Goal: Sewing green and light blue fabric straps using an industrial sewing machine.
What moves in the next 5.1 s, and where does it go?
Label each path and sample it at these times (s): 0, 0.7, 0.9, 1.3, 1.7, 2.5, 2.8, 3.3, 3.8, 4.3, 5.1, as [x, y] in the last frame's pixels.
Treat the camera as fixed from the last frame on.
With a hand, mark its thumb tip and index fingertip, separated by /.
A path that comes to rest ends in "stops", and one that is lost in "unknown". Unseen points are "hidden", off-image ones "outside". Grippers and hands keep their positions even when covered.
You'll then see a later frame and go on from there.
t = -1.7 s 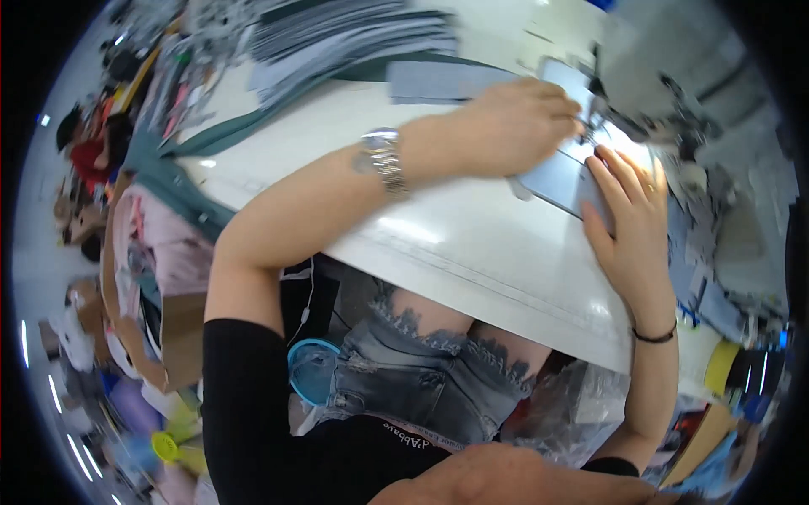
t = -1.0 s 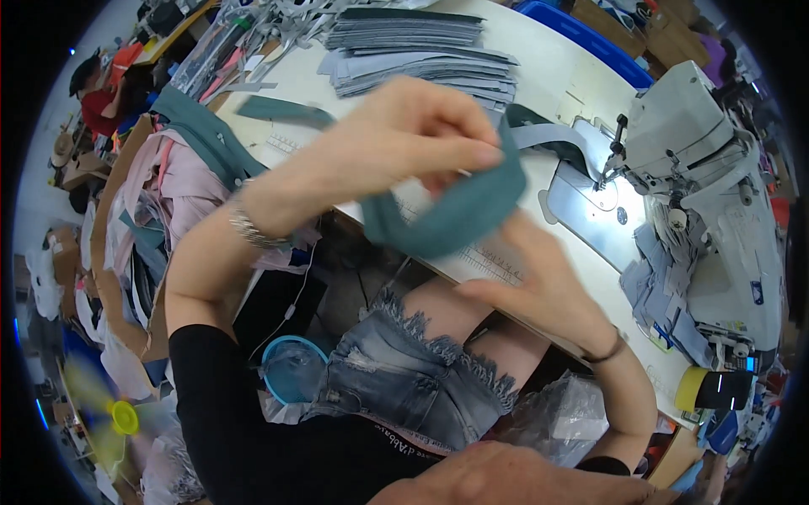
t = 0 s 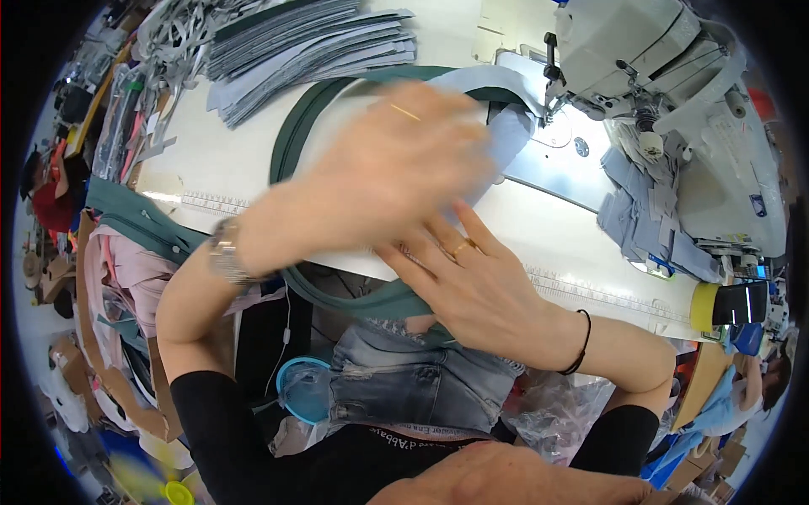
long green zipper tape: [286, 145] [335, 120] [382, 83] [294, 119] [263, 116] [243, 121] [242, 120] [245, 123] [248, 123] [205, 146] [234, 134]
light blue lining strip: [506, 136] [499, 133] [482, 124] [488, 121] [496, 131] [510, 165] [514, 175] [383, 123] stops
left hand: [432, 160]/[472, 139] [494, 208]/[496, 183] [373, 128]/[371, 125] [467, 195]/[498, 161] [488, 203]/[492, 188] [486, 147]/[512, 132] [494, 157]/[529, 140] [484, 151]/[525, 141] [488, 153]/[530, 142] [501, 158]/[517, 141] [170, 152]/[169, 148]
right hand: [429, 294]/[387, 244] [513, 210]/[500, 169] [498, 206]/[483, 175] [495, 197]/[486, 179] [505, 206]/[499, 184] [513, 210]/[521, 168] [532, 194]/[537, 167] [539, 187]/[539, 169] [543, 185]/[548, 168] [553, 183]/[545, 156] [571, 177]/[560, 154]

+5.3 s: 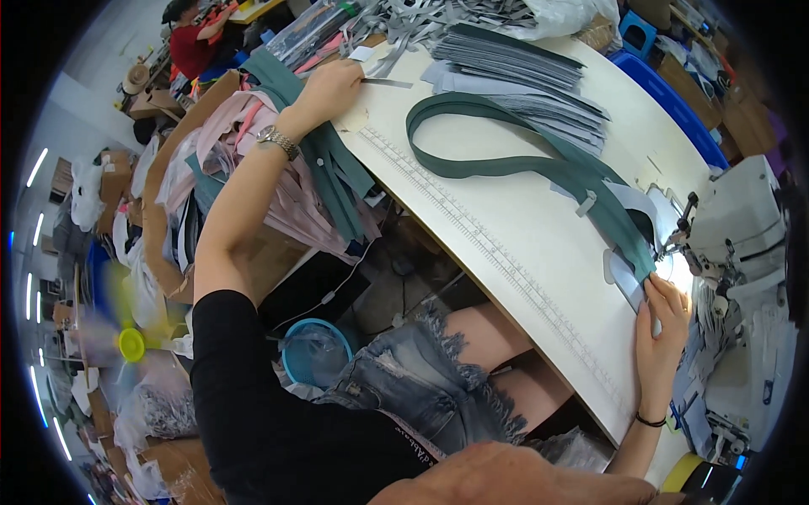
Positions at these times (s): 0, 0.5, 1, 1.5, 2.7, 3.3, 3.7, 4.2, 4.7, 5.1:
long green zipper tape: [423, 111] [430, 102] [467, 116] [490, 116] [487, 112] [447, 102] [465, 106] [474, 110] [475, 120] [501, 123]
light blue fabric strip with green reverse: [632, 198] [632, 198] [632, 198] [632, 198] [632, 198] [624, 195] [624, 190] [623, 190] [655, 276] [659, 234]
narrow gray ribbon: [386, 61] [606, 336] [616, 291] [631, 278] [640, 267] [586, 204] [586, 201] [584, 205] [614, 219] [611, 210]
left hand: [359, 76]/[358, 74] [515, 330]/[530, 328] [596, 270]/[607, 269] [618, 265]/[625, 258] [606, 252]/[636, 257] [605, 172]/[610, 157] [578, 139]/[575, 134] [569, 175]/[575, 167] [602, 251]/[630, 277] [625, 267]/[637, 267]
right hand: [648, 307]/[649, 286] [649, 300]/[646, 281] [644, 301]/[640, 280] stops

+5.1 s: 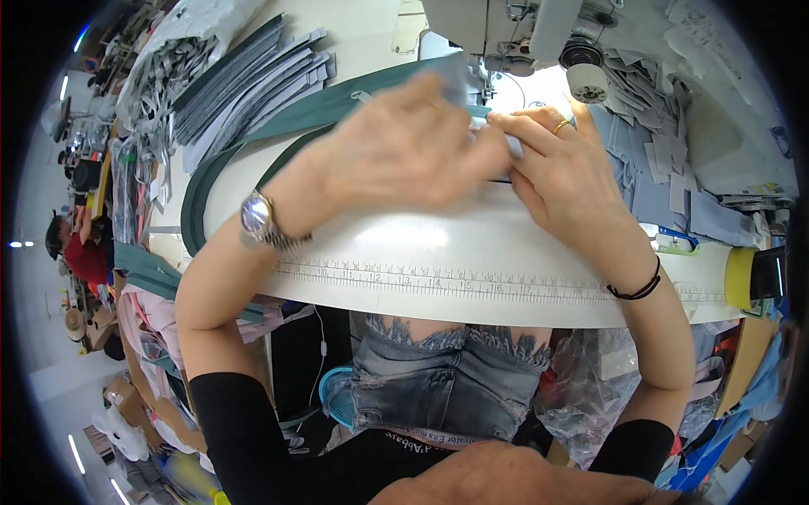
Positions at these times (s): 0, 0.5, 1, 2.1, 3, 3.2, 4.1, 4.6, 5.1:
long green zipper tape: [196, 196] [192, 199] [191, 197] [191, 200] [196, 193] [198, 196] [172, 229] [176, 229] [185, 217]
light blue fabric strip with green reverse: [455, 76] [440, 70] [443, 70] [440, 66] [430, 56] [429, 51] [391, 196] [398, 212] [403, 201]
light blue lining strip: hidden hidden hidden hidden hidden hidden [459, 242] [476, 265] [476, 265]
narrow gray ribbon: [393, 108] [376, 104] [360, 101] [369, 93] [368, 87] [375, 76] [349, 189] [356, 209] [361, 195]
left hand: [453, 147]/[463, 135] [444, 146]/[471, 124] [454, 139]/[472, 125] [459, 133]/[472, 122] [454, 138]/[478, 116] [454, 121]/[476, 101] [434, 292]/[428, 262] [446, 294]/[456, 269] [442, 279]/[462, 252]
right hand: [516, 159]/[501, 138] [516, 164]/[501, 142] [518, 166]/[503, 145] [514, 160]/[502, 140] [521, 156]/[502, 124] [522, 152]/[503, 113] [457, 164]/[430, 145] [483, 221]/[468, 185] [668, 265]/[672, 247]

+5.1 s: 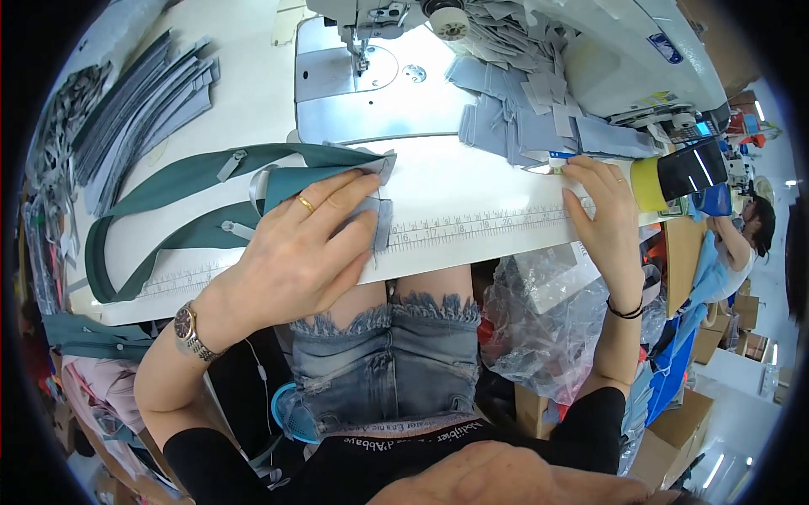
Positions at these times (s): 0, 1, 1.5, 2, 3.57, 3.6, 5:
long green zipper tape: [97, 246] [92, 253] [91, 258] [87, 268] [93, 238] stops
light blue fabric strip with green reverse: [297, 183] [302, 178] [295, 179] [301, 182] [380, 101] [382, 100] [378, 126]
light blue lining strip: [379, 225] [390, 217] [393, 224] [338, 195] [369, 158] [370, 157] [340, 80]
narrow gray ribbon: [257, 187] [268, 182] [263, 188] [267, 197] [354, 292] [355, 294] [334, 255]
blue and green thread snips: [556, 160] [441, 192] [565, 192] [569, 162] stops
left hand: [351, 251]/[363, 219] [361, 246]/[370, 217] [365, 248]/[375, 217] [358, 273]/[375, 242] [334, 124]/[353, 103] [335, 121]/[353, 101] [339, 144]/[359, 102]
right hand: [572, 189]/[571, 172] [488, 200]/[452, 149] [550, 198]/[546, 151] [370, 166]/[327, 141] [406, 112]/[391, 97] [407, 109]/[392, 95] [378, 144]/[360, 117]

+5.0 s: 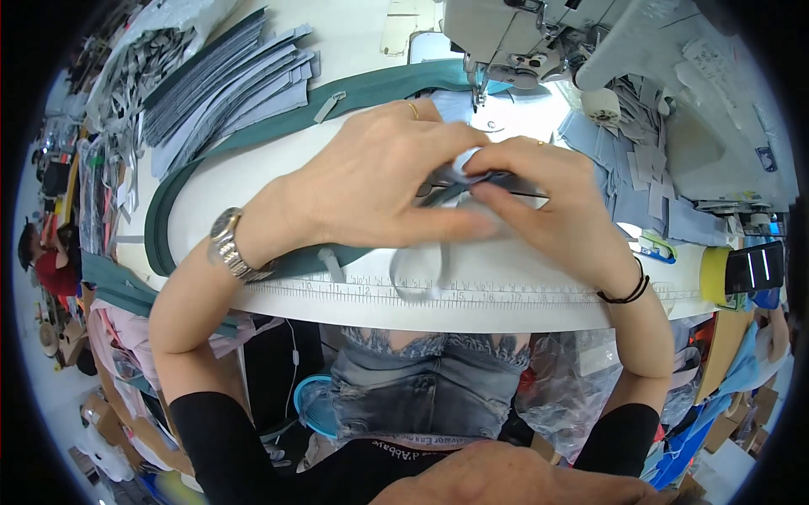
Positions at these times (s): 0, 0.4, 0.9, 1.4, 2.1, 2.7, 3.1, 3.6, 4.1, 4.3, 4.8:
long green zipper tape: [158, 221] [157, 221] [161, 209] [157, 210] [161, 209] [146, 257] [152, 260] [304, 271] [294, 298] [297, 311] [313, 283]
light blue fabric strip with green reverse: [487, 170] [501, 160] [497, 139] [498, 114] [483, 93] [447, 99] [444, 117] hidden hidden hidden hidden
light blue lining strip: [455, 111] [454, 153] [483, 180] hidden hidden [371, 111] [373, 125] [446, 271] [454, 291] [449, 282] [447, 229]
narrow gray ribbon: [415, 293] [390, 195] [363, 88] [364, 78] [367, 58] [426, 42] [432, 48] hidden hidden hidden hidden
left hand: [443, 180]/[470, 138] [446, 154]/[466, 112] [430, 169]/[460, 145] [432, 149]/[465, 122] [442, 126]/[462, 94] [404, 189]/[414, 156] [320, 107]/[327, 94] [398, 137]/[409, 127] [433, 166]/[437, 159] [436, 196]/[444, 175] [449, 145]/[452, 98]
right hand: [482, 189]/[471, 158] [470, 159]/[477, 129] [492, 168]/[489, 153] [500, 150]/[498, 135] [506, 130]/[501, 112] [490, 208]/[472, 179] [382, 245]/[365, 226] [491, 427]/[478, 411] [489, 319]/[483, 308] [490, 334]/[471, 321] [482, 204]/[472, 180]

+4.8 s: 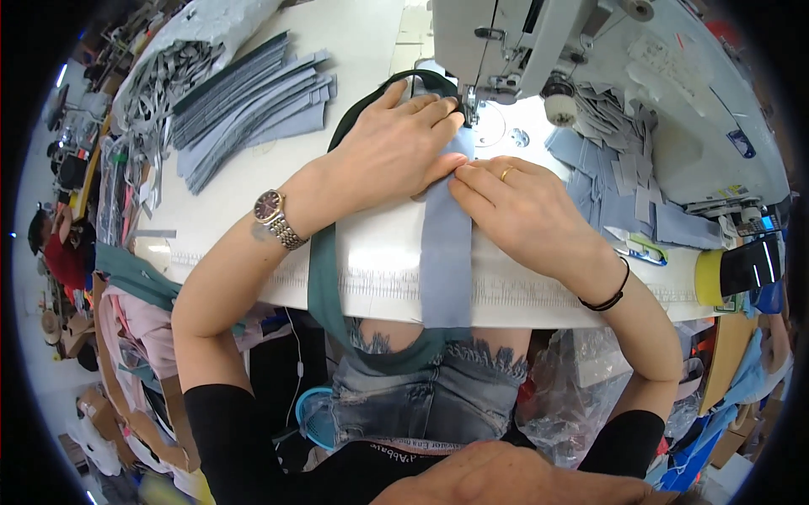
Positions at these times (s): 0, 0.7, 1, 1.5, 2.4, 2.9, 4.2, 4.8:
light blue lining strip: [447, 234] [442, 232] [442, 210] [457, 155] [455, 158] [455, 162] [461, 121] [442, 77]
small gray fabric tab: hidden hidden hidden hidden [584, 128] [576, 138] [470, 144] hidden
left hand: [450, 159]/[453, 117] [453, 166]/[462, 128] [454, 168]/[464, 133] [450, 161]/[456, 140] [450, 144]/[454, 135] [443, 147]/[459, 132] [460, 151]/[464, 130] [453, 132]/[462, 106]
right hand: [479, 210]/[469, 188] [474, 244]/[455, 210] [467, 257]/[450, 223] [470, 236]/[450, 206] [592, 131]/[596, 131] [583, 139]/[589, 146] [485, 207]/[475, 191] [481, 186]/[482, 173]

